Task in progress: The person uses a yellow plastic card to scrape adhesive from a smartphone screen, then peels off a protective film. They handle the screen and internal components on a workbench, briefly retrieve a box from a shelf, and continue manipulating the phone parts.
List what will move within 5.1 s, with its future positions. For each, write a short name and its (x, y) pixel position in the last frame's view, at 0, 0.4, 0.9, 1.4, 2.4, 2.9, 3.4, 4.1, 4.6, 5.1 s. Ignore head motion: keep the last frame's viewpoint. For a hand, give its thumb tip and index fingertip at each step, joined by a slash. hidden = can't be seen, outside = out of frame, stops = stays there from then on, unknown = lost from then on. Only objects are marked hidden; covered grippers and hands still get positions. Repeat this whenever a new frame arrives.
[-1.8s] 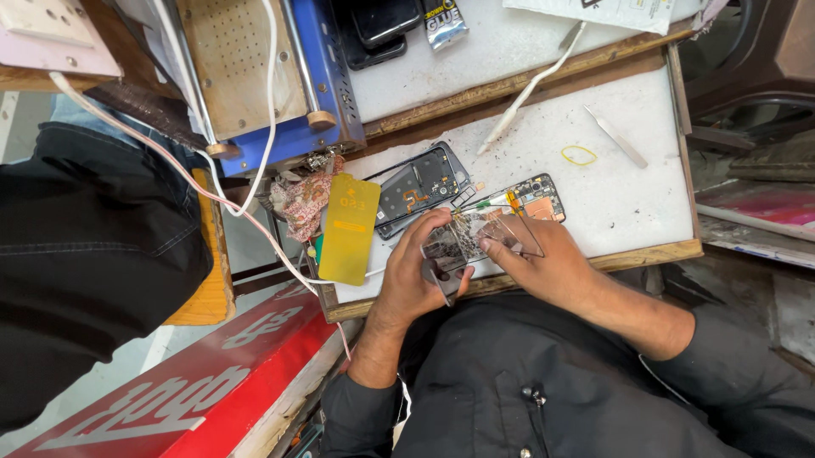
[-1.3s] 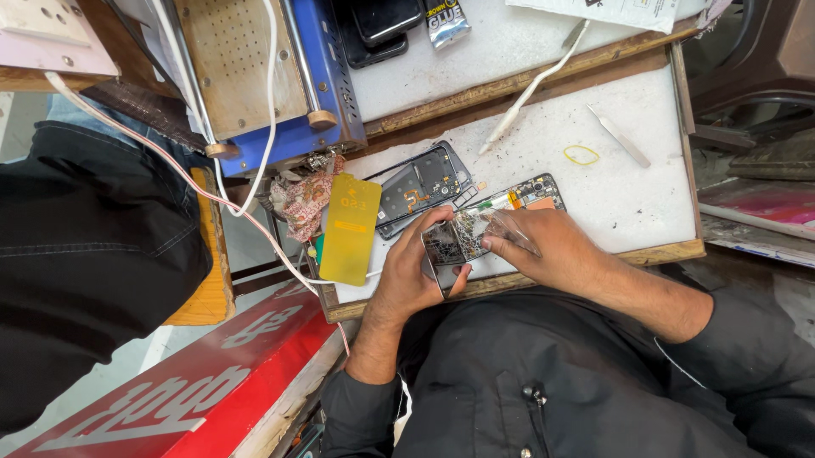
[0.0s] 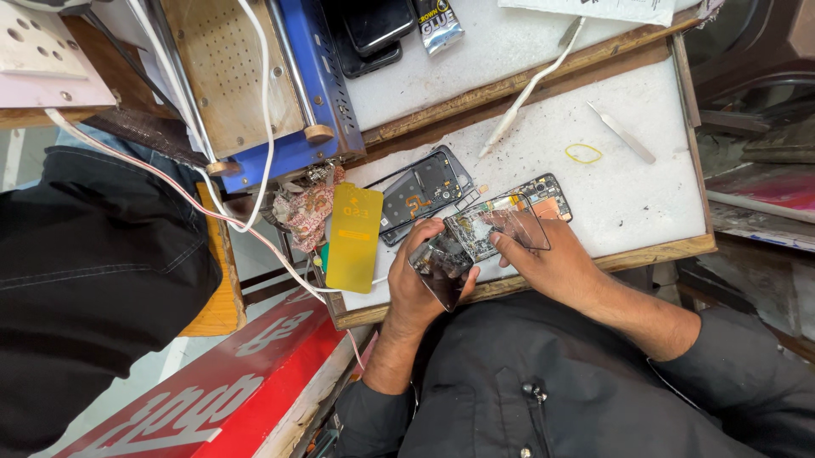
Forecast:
black phone display panel: (442, 267) (437, 266) (437, 261) (441, 265) (443, 273) (413, 271) (402, 249) (392, 221) (380, 202) (380, 202)
clear protective film: (499, 226) (502, 226) (489, 229) (498, 226) (495, 232) (734, 119) hidden hidden hidden hidden
pink patterned rag: (304, 211) (304, 211) (304, 211) (304, 211) (304, 211) (304, 211) (304, 211) (304, 211) (304, 211) (325, 208)
left hand: (477, 267)/(435, 227) (470, 272)/(438, 223) (460, 272)/(437, 213) (471, 273)/(440, 223) (472, 274)/(435, 232) (452, 278)/(413, 225) (428, 273)/(393, 214) (407, 246)/(401, 218) (347, 254)/(329, 230) (340, 241)/(323, 242)
right hand: (495, 240)/(488, 223) (495, 240)/(494, 235) (493, 234)/(508, 224) (497, 233)/(501, 227) (498, 242)/(496, 233) (742, 165)/(735, 180) (809, 174)/(798, 180) (653, 228)/(639, 232) (650, 263)/(655, 245) (596, 321)/(602, 276)

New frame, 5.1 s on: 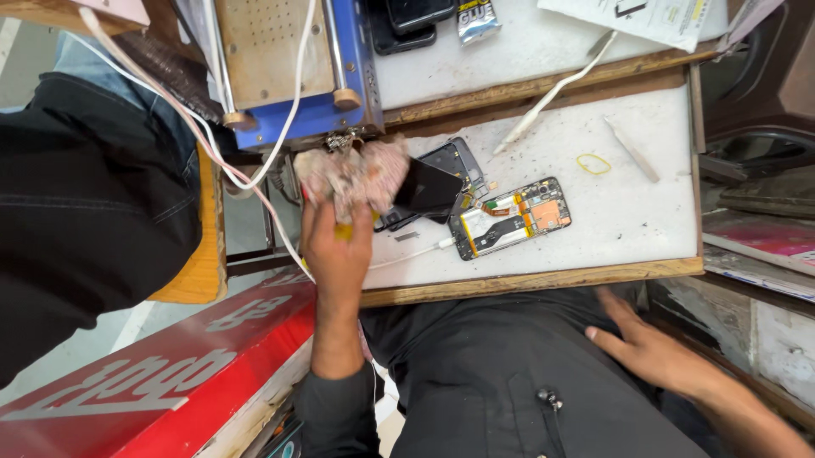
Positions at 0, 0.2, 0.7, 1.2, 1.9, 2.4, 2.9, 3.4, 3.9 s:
pink patterned rag: (353, 174) (499, 260) (460, 216) (460, 219) (494, 221) (412, 225) (444, 255) (343, 192) (324, 159)
left hand: (362, 211)/(344, 209) (488, 297)/(481, 274) (457, 252)/(464, 236) (464, 262)/(466, 227) (469, 250)/(477, 222) (433, 251)/(427, 228) (412, 254)/(417, 230) (327, 232)/(314, 208) (344, 173)/(331, 145)
right hand: (592, 332)/(602, 289) (561, 329)/(559, 257) (614, 227)/(608, 190) (553, 243)/(547, 187) (641, 268)/(609, 237) (582, 321)/(567, 300) (619, 287)/(631, 260) (534, 319)/(521, 302) (595, 268)/(594, 246)

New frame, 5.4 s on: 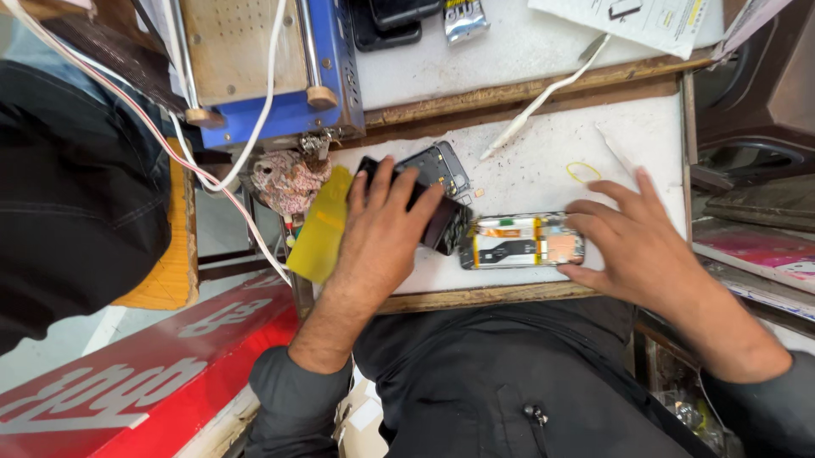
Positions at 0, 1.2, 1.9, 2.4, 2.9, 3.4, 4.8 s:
black phone display panel: (420, 207) (434, 195) (434, 195) (450, 211) (507, 181) (512, 192) (497, 201)
yellow plastic card: (320, 225) (332, 217) (296, 185) stops
open phone chassis with battery: (522, 240) (528, 219) stops
left hand: (404, 223)/(436, 185) (315, 258)/(301, 214) (372, 213)/(358, 180) (415, 213)/(458, 181) (449, 215)/(445, 170) (492, 254)/(493, 223) (497, 244)/(497, 219)
right hand: (564, 268)/(564, 219) (576, 315)/(584, 312) (541, 294)/(546, 275) (569, 274)/(551, 247) (547, 226)/(531, 209) (551, 247)/(538, 221) (530, 262)/(528, 261)

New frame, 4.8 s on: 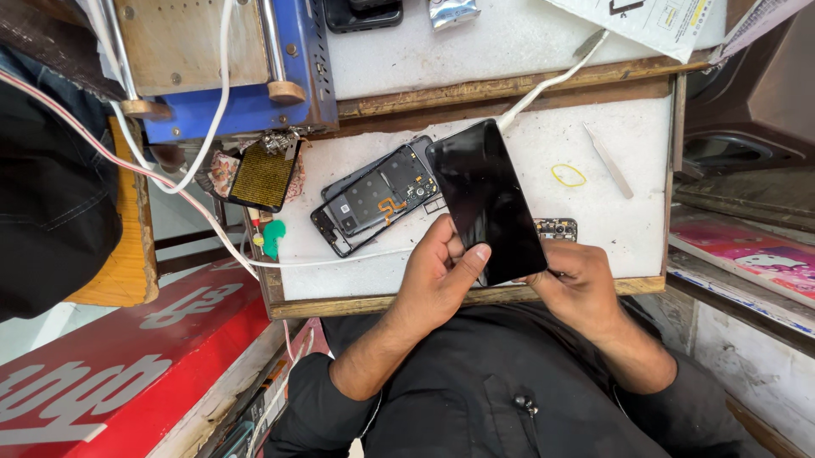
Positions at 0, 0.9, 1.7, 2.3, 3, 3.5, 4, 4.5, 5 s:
black phone display panel: (486, 202) (495, 206) (428, 149) stops
open phone chassis with battery: (548, 232) (548, 232) (548, 232) (518, 256) (514, 233) stops
white charging cable: (363, 257) (363, 257) (363, 257) (341, 268) (342, 283) (330, 291) (329, 294) (327, 284) (328, 274)
left hand: (484, 249)/(486, 221) (499, 263)/(500, 234) (449, 205)/(439, 191) (447, 259)/(444, 241) (444, 259)/(440, 255) (431, 262)/(428, 244) (441, 246)/(441, 230) (435, 266)/(435, 242) (424, 266)/(423, 249)
right hand: (517, 267)/(515, 264) (530, 269)/(519, 276) (567, 238)/(551, 252) (547, 239)/(542, 244) (580, 272)/(593, 237) (592, 297)/(596, 235) (622, 256)/(616, 216) (553, 281)/(551, 252) (547, 280)/(548, 260)

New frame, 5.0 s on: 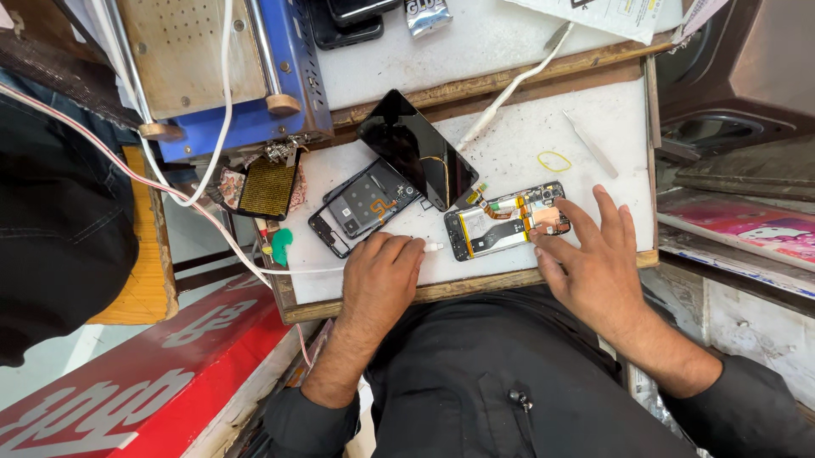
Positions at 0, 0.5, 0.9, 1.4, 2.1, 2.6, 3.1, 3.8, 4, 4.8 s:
black phone display panel: (418, 149) (418, 149) (418, 149) (418, 149) (419, 152) (410, 155) (399, 163) stops
white charging cable: (329, 270) (332, 276) (336, 275) (341, 278) (367, 261) stops
left hand: (422, 258)/(419, 242) (426, 256)/(425, 241) (429, 255)/(427, 239) (423, 259)/(430, 241) (395, 175)/(376, 162) (391, 175)/(364, 167) (378, 228)/(372, 207) (449, 286)/(453, 251) (445, 286)/(453, 251) (452, 291)/(453, 250)
right hand: (541, 259)/(540, 240) (540, 261)/(535, 240) (542, 264)/(538, 241) (542, 268)/(536, 238) (541, 262)/(538, 238) (538, 266)/(534, 234) (539, 268)/(534, 231) (540, 274)/(532, 228) (539, 275)/(530, 227) (539, 279)/(524, 223)

